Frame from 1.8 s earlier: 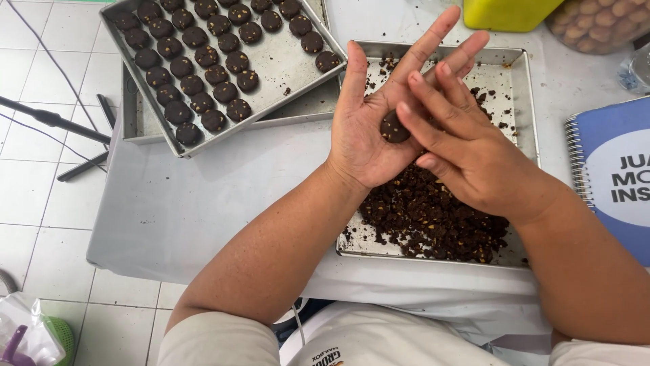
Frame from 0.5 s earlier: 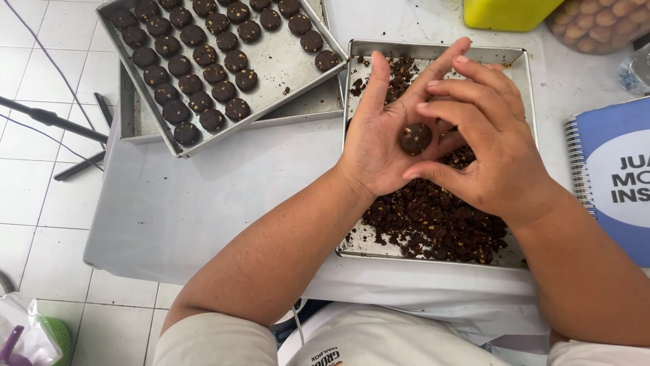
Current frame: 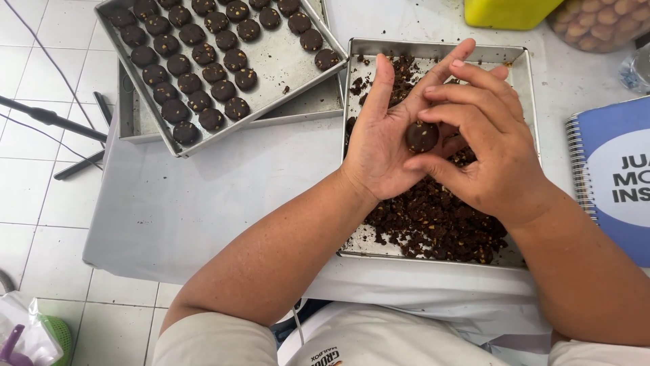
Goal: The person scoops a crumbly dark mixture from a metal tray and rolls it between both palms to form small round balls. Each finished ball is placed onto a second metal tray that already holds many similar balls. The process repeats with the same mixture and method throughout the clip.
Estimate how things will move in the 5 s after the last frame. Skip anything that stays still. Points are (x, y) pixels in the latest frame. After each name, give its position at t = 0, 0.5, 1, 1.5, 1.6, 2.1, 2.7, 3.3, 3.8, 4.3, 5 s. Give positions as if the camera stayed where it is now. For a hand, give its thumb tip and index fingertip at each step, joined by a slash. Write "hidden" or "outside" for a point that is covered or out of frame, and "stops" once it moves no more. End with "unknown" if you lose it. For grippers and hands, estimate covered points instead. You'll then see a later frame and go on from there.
round chocolate nut dough ball: (421, 136) (414, 128) (408, 130) (422, 139) (425, 138) (417, 140) (415, 140) (410, 134) (413, 135) (421, 140) (420, 141)
left hand: (380, 53)/(474, 45) (365, 49)/(460, 33) (356, 43)/(455, 23) (378, 52)/(469, 46) (378, 54)/(465, 47) (377, 53)/(474, 43) (375, 53)/(469, 45) (370, 52)/(462, 40) (371, 53)/(465, 38) (380, 56)/(469, 49) (378, 56)/(469, 47)
right hand: (406, 162)/(426, 113) (414, 160)/(396, 128) (433, 149)/(414, 110) (419, 146)/(417, 121) (418, 154)/(428, 113) (416, 153)/(416, 120) (413, 153)/(408, 123) (414, 155)/(400, 129) (423, 153)/(432, 93) (409, 172)/(427, 106) (409, 173)/(424, 109)

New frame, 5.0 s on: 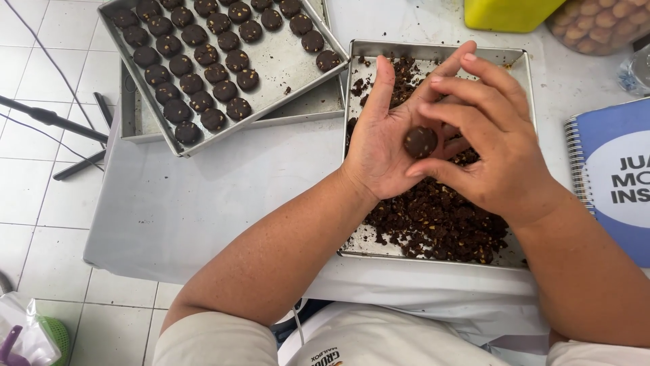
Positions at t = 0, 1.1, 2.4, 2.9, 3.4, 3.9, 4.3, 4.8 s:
round chocolate nut dough ball: (420, 141) (407, 132) (472, 88) (472, 88) (379, 64) (262, 94) stops
left hand: (380, 57)/(469, 48) (353, 45)/(458, 25) (425, 73)/(433, 97) (456, 96)/(453, 88) (371, 76)/(373, 64) (257, 93)/(257, 87) (256, 94)/(256, 94) (251, 92)/(256, 89)
right hand: (410, 172)/(425, 109) (429, 156)/(428, 92) (470, 93)/(476, 56) (470, 95)/(475, 73) (471, 98)/(473, 65) (463, 100)/(466, 71) stops

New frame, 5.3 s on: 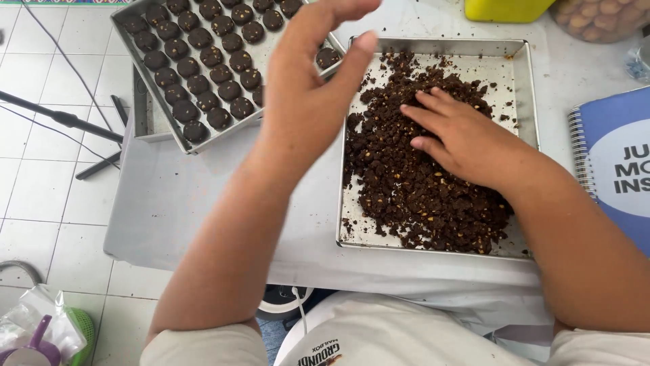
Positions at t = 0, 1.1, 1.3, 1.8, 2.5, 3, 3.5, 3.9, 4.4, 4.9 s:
lump of chocolate nut dough: hidden hidden hidden hidden hidden (446, 109) (448, 99) (469, 89) (463, 84) (452, 94)
left hand: (370, 38)/(375, 3) (411, 73)/(415, 52) (415, 73)/(418, 51) (415, 74)/(418, 52) (419, 76)/(421, 54) (436, 77)/(456, 92) (442, 93)/(451, 82) (445, 87)/(453, 90) (436, 79)/(440, 75) (435, 80)/(439, 84)
right hand: (414, 142)/(402, 107) (410, 179)/(401, 154) (412, 185)/(397, 155) (418, 187)/(406, 170) (418, 177)/(407, 164) (453, 108)/(437, 86) (447, 106)/(440, 82) (457, 84)/(457, 76) (447, 105)/(454, 53) (438, 103)/(441, 69)

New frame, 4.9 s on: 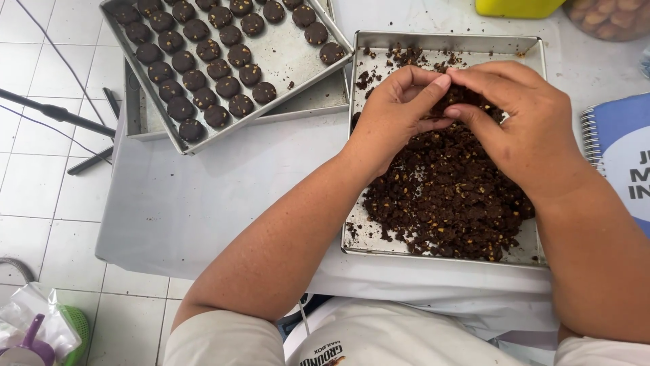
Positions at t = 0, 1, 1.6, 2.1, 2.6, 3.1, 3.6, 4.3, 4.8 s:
lump of chocolate nut dough: (462, 97) (465, 99) (485, 70) (428, 132) (414, 124) (417, 145) (415, 129) (414, 146) (410, 145)
left hand: (444, 82)/(449, 85) (455, 97)/(455, 89) (451, 109)/(456, 97) (422, 60)/(476, 74) (408, 57)/(455, 61) (421, 64)/(483, 79) (412, 57)/(476, 64) (407, 58)/(485, 69) (392, 55)/(471, 58)
right hand: (448, 106)/(452, 70) (455, 101)/(456, 80) (481, 86)/(483, 46) (424, 137)/(423, 120) (447, 124)/(440, 120) (424, 139)/(416, 136) (440, 126)/(442, 118) (432, 140)/(414, 139) (426, 144)/(407, 134)

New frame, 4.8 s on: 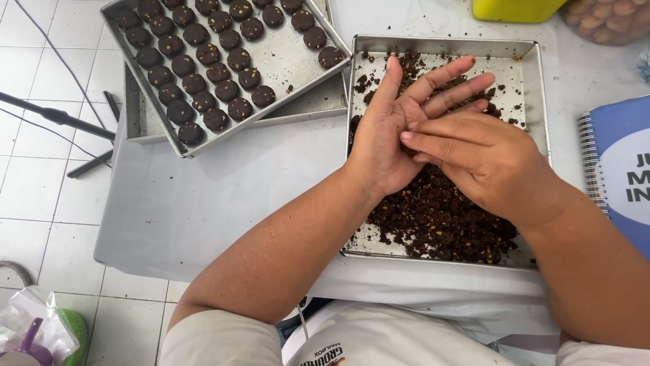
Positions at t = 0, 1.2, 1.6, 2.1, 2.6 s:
lump of chocolate nut dough: (409, 148) (423, 142) (410, 148) (409, 149) hidden
left hand: (391, 60)/(470, 63) (392, 56)/(474, 56) (391, 55)/(472, 59) (386, 54)/(469, 53) (367, 48)/(452, 39)
right hand: (425, 147)/(406, 137) (418, 162)/(416, 132) (423, 158)/(405, 150) (425, 152)/(403, 138) (414, 159)/(392, 119)

